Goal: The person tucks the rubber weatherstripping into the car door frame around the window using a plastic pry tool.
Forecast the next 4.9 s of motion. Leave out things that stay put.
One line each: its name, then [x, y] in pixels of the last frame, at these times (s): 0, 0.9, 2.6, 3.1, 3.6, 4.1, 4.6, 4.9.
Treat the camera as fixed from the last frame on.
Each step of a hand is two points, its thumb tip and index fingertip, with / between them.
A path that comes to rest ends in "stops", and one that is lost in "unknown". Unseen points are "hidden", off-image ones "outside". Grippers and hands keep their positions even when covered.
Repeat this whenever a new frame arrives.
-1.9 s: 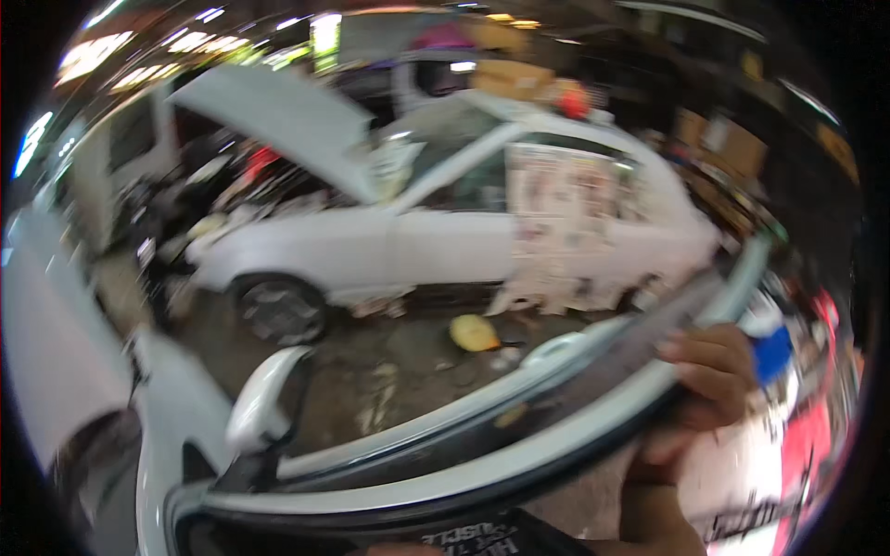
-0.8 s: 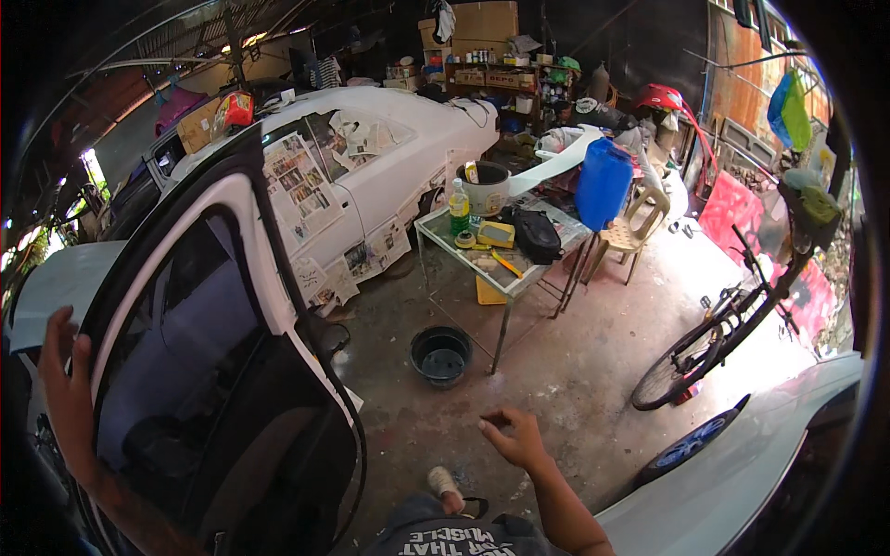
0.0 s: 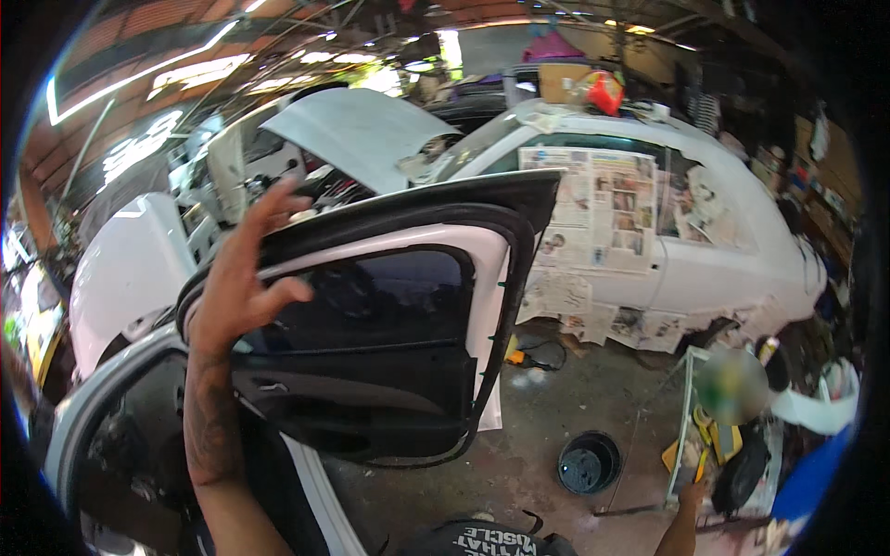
yellow-orange plastic pry tool: [699, 466] [593, 484] [387, 301] [399, 303] [356, 308] [345, 300] [304, 309] [296, 321]
white car door with tinted window: [369, 341] [404, 325] [400, 311] [391, 300] [387, 296] [388, 306] [355, 313] [334, 317]
black rubber weatherstrip: [375, 225] [419, 204] [327, 161] [314, 146] [301, 149] [325, 206] [344, 232] [344, 241]
left hand: [313, 286]/[284, 182] [330, 229]/[351, 220] [269, 275]/[257, 240] [256, 253]/[250, 243] [261, 248]/[245, 231] [266, 249]/[255, 234] [285, 249]/[291, 222] [302, 247]/[320, 220]
right hand: [689, 486]/[704, 475] [583, 483]/[586, 473] [316, 325]/[320, 322] [324, 336]/[328, 336] [289, 349]/[296, 341] [281, 341]/[292, 334] [308, 340]/[316, 311] [319, 342]/[331, 292]

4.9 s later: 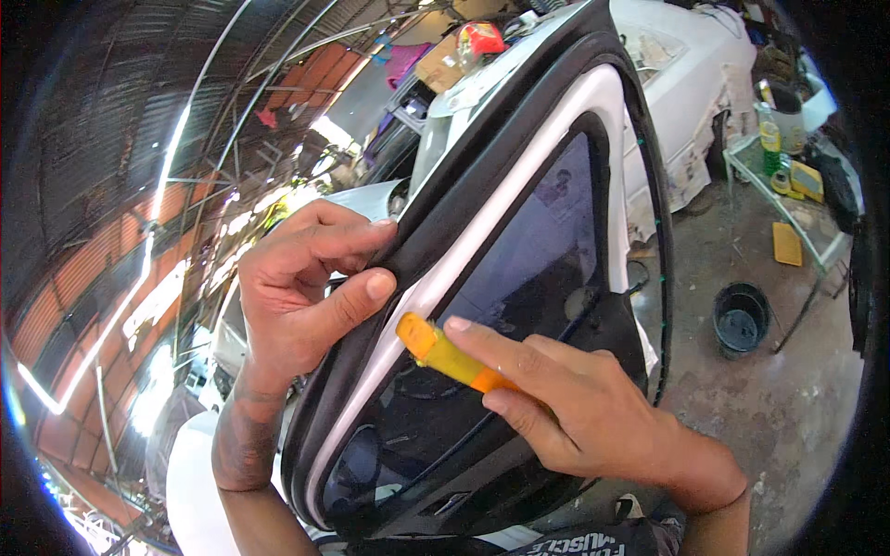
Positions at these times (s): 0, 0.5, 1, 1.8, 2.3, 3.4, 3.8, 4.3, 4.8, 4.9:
yellow-orange plastic pry tool: [480, 377] [461, 344] [457, 332] [448, 340] [422, 382] [391, 382] [373, 372] [402, 415] [359, 451] [369, 451]
white car door with tinted window: [508, 341] [465, 398] [466, 401] [453, 418] [448, 415] [438, 421] [457, 408] [456, 415] [500, 394] [491, 392]
black rubber weatherstrip: [438, 229] [417, 252] [406, 270] [399, 277] [385, 305] [361, 323] [362, 319] [353, 332] [345, 302] [338, 301]
left hand: [385, 288]/[385, 228] [394, 267]/[393, 216] [369, 323]/[383, 221] [383, 351]/[375, 263] [365, 332]/[371, 272] [362, 401]/[336, 316] [358, 400]/[333, 328] [336, 385]/[311, 307] [306, 377]/[297, 311] [306, 379]/[295, 310]
right hand: [502, 399]/[473, 314] [517, 389]/[461, 287] [519, 374]/[465, 272] [488, 385]/[452, 284] [435, 405]/[412, 326] [448, 434]/[400, 361] [429, 423]/[388, 362] [418, 430]/[393, 360] [406, 480]/[371, 413] [406, 480]/[376, 413]

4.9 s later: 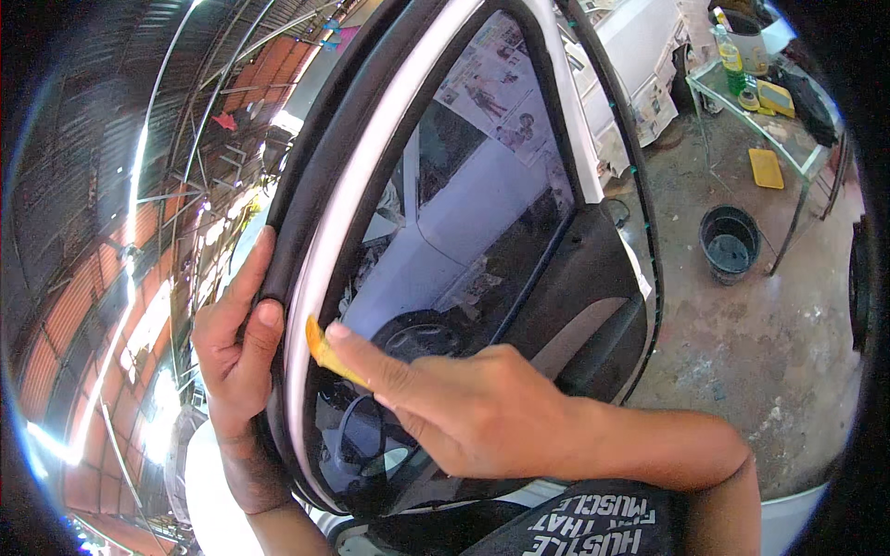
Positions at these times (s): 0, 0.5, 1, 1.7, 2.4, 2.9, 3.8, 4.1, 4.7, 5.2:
yellow-orange plastic pry tool: [350, 373] [368, 328] [374, 360] [369, 335] [438, 357] [447, 392] [619, 61] hidden [209, 23] [239, 79]
white car door with tinted window: [480, 292] [460, 294] [449, 296] [446, 281] [483, 260] [491, 263] [368, 342] [316, 309] [339, 250] [338, 286]
black rubber weatherstrip: [303, 215] [313, 238] [305, 247] [309, 239] [314, 208] [281, 201] [349, 194] [336, 177] [379, 187] [298, 277]
left hand: [276, 302]/[262, 236] [289, 307]/[276, 235] [287, 308]/[274, 236] [298, 320]/[279, 245] [294, 319]/[276, 294] [266, 309]/[255, 306] [383, 267]/[310, 204] [356, 230]/[319, 201] [379, 239]/[360, 231] [384, 251]/[370, 239]
right hand: [401, 409]/[351, 320] [393, 343]/[347, 269] [384, 373]/[366, 325] [377, 349]/[374, 311] [443, 377]/[425, 324] [451, 408]/[420, 352] [706, 61]/[581, 146] unknown

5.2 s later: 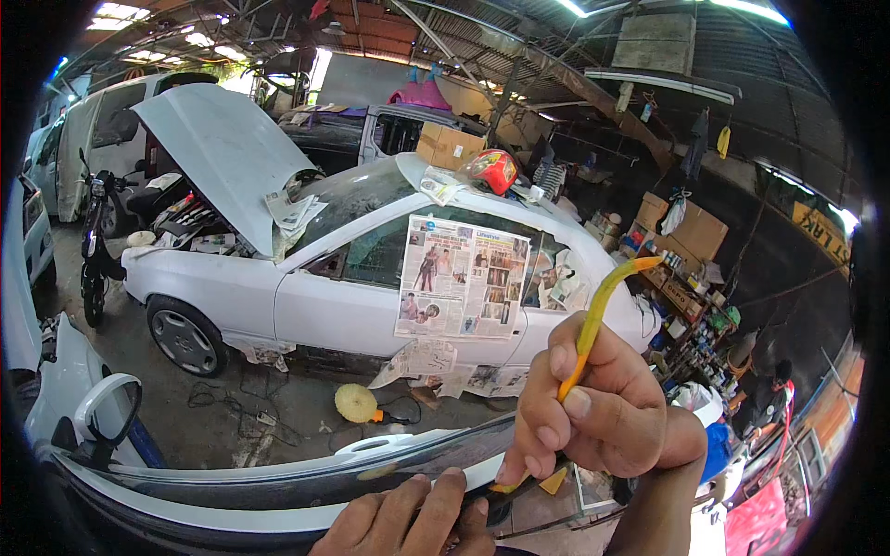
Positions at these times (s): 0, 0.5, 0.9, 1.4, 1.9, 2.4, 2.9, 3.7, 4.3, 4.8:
yellow-orange plastic pry tool: [574, 368] [558, 382] [642, 378] [573, 409] [563, 422] [587, 427] [565, 427] [549, 433] [550, 420] [557, 395]
white car door with tinted window: [355, 480] [360, 480] [355, 481] [321, 484] [296, 494] [303, 485] [279, 487] [272, 493] [276, 490] [281, 547]
black rubber weatherstrip: [417, 525] [409, 521] [404, 526] [364, 528] [332, 541] [327, 538] [296, 548] [264, 547] [274, 537] [281, 527]
left hand: [460, 526]/[465, 521] [433, 543]/[456, 529] [428, 547]/[444, 529] [414, 544]/[439, 526] [348, 549]/[352, 532] [360, 555]/[361, 540] outside/[329, 551] [272, 555]/outside [279, 544]/[265, 540] [265, 552]/[228, 492]
right hand: [581, 394]/[556, 360] [559, 423]/[521, 391] [632, 415]/[619, 393] [561, 454]/[533, 422] [546, 457]/[544, 426] [560, 463]/[540, 443] [565, 429]/[556, 408] [557, 420]/[542, 391] [553, 398]/[539, 369] [637, 389]/[606, 288]

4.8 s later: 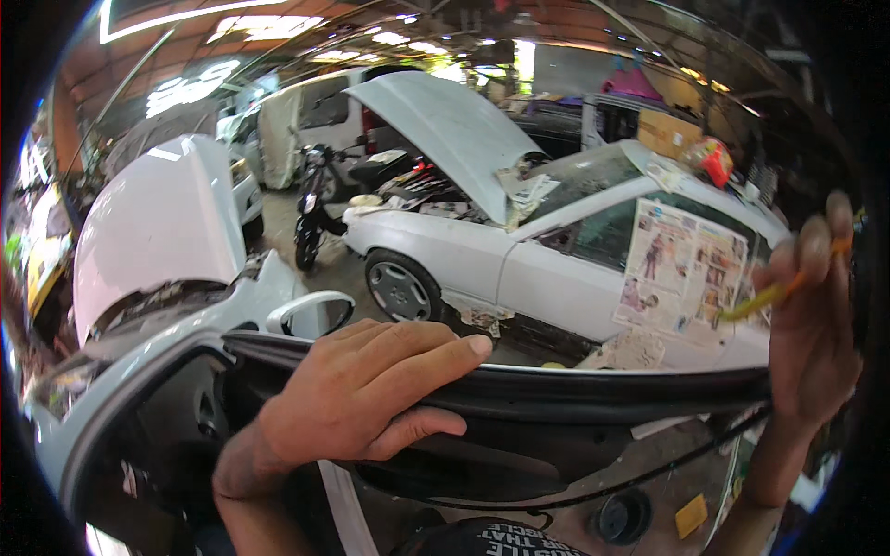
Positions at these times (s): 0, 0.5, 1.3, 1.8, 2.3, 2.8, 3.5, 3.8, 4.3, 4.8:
yellow-orange plastic pry tool: [786, 285] [535, 534] [407, 535] [453, 470] [483, 436] [486, 414] [479, 433] [489, 420] [505, 435] [528, 429]
white car door with tinted window: [494, 424] [592, 439] [545, 453] [543, 442] [553, 452] [574, 461] [560, 460] [569, 460] [575, 448] [577, 456]
black rubber weatherstrip: [508, 400] [615, 356] [567, 318] [562, 302] [571, 338] [590, 355] [605, 336] [616, 334] [616, 299] [607, 345]
left hand: [465, 434]/[478, 341] [504, 398]/[585, 311] [471, 382]/[483, 315] [476, 358]/[468, 321] [469, 341]/[477, 319] [483, 385]/[533, 306] [479, 365]/[514, 273] [478, 386]/[520, 278] [491, 362]/[528, 282] [501, 362]/[545, 292]
right hand: [838, 264]/[808, 189] [522, 545]/[610, 485] [399, 550]/[407, 534] [446, 497]/[468, 480] [473, 460]/[492, 455] [479, 438]/[490, 440] [468, 461]/[485, 457] [483, 447]/[489, 444] [499, 469]/[501, 462] [515, 448]/[535, 435]

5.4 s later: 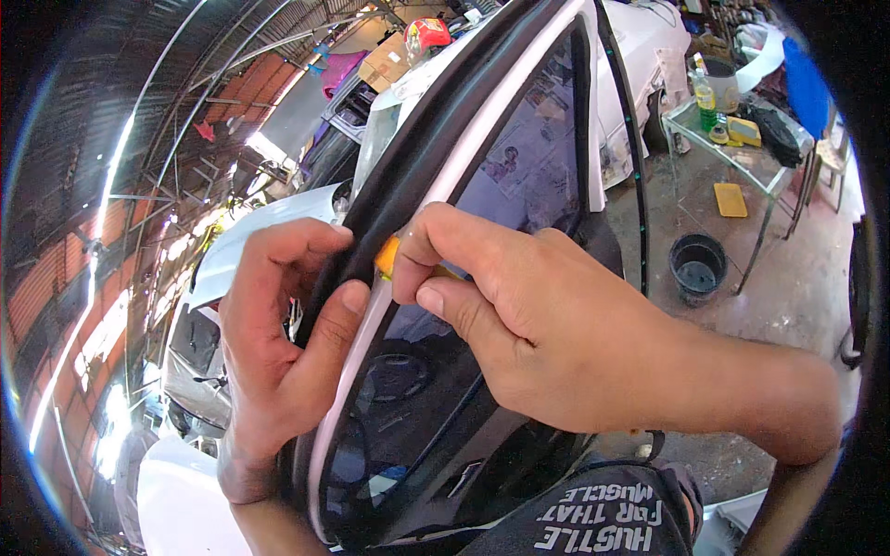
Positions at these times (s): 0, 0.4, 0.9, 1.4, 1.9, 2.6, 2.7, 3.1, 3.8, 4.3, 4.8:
yellow-orange plastic pry tool: [396, 260] [402, 269] [393, 269] [380, 289] [382, 292] [422, 268] [447, 229] [460, 191] [462, 217] [472, 209] [530, 227]
white car door with tinted window: [480, 341] [493, 349] [480, 345] [542, 288] [549, 261] [537, 248] [528, 258] [527, 275] [486, 341] [467, 337] [463, 334]
black rubber weatherstrip: [382, 215] [392, 205] [382, 208] [404, 154] [401, 152] [417, 141] [415, 140] [433, 135] [424, 173] [430, 167] [429, 166]
left hand: [350, 282]/[332, 235] [346, 300]/[341, 221] [359, 303]/[333, 226] [396, 223]/[348, 156] [386, 245]/[396, 202] [375, 219]/[348, 137] [374, 218]/[349, 140] [383, 215]/[358, 143] [395, 218]/[367, 167] [407, 212]/[377, 173] [414, 209]/[376, 181]
right hand: [435, 302]/[429, 282] [449, 306]/[436, 288] [441, 315]/[423, 280] [424, 342]/[401, 306] [424, 345]/[413, 320] [475, 318]/[453, 298] [498, 278]/[474, 263] [500, 231]/[481, 213] [504, 254]/[488, 250] [507, 246]/[493, 239] [527, 228]/[513, 236]

